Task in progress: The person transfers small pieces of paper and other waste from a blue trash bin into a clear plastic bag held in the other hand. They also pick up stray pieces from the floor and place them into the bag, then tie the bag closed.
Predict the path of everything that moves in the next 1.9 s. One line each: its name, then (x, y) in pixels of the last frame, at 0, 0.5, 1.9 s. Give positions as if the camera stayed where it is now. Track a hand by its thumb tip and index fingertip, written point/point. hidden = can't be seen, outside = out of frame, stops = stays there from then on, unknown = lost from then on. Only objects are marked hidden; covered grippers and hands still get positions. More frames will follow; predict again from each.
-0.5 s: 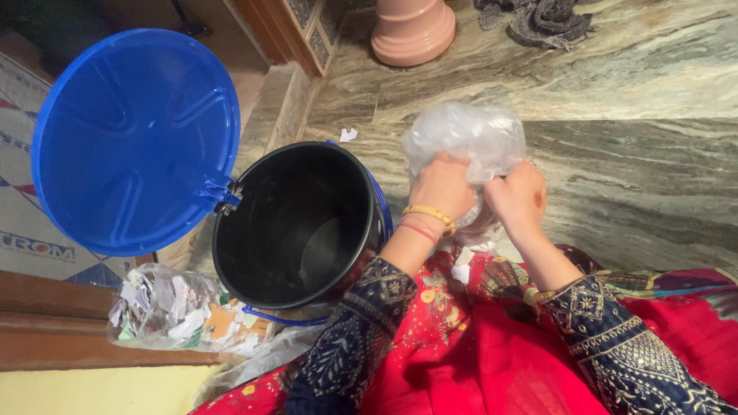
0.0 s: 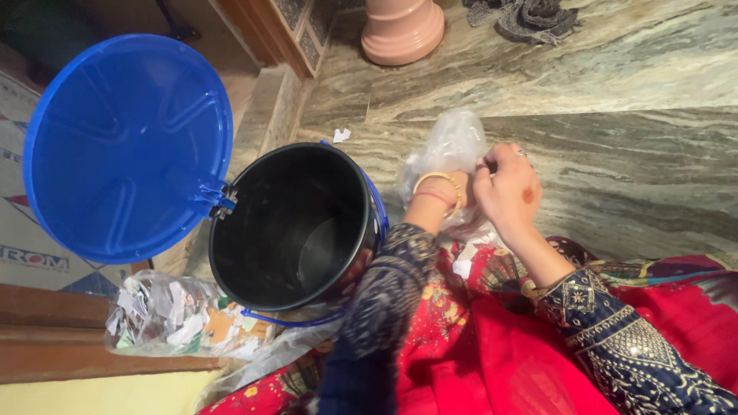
clear plastic bag: (452, 161) (449, 149) (429, 195)
left hand: (471, 200)/(460, 180) (462, 198)/(449, 150) (477, 196)/(472, 185)

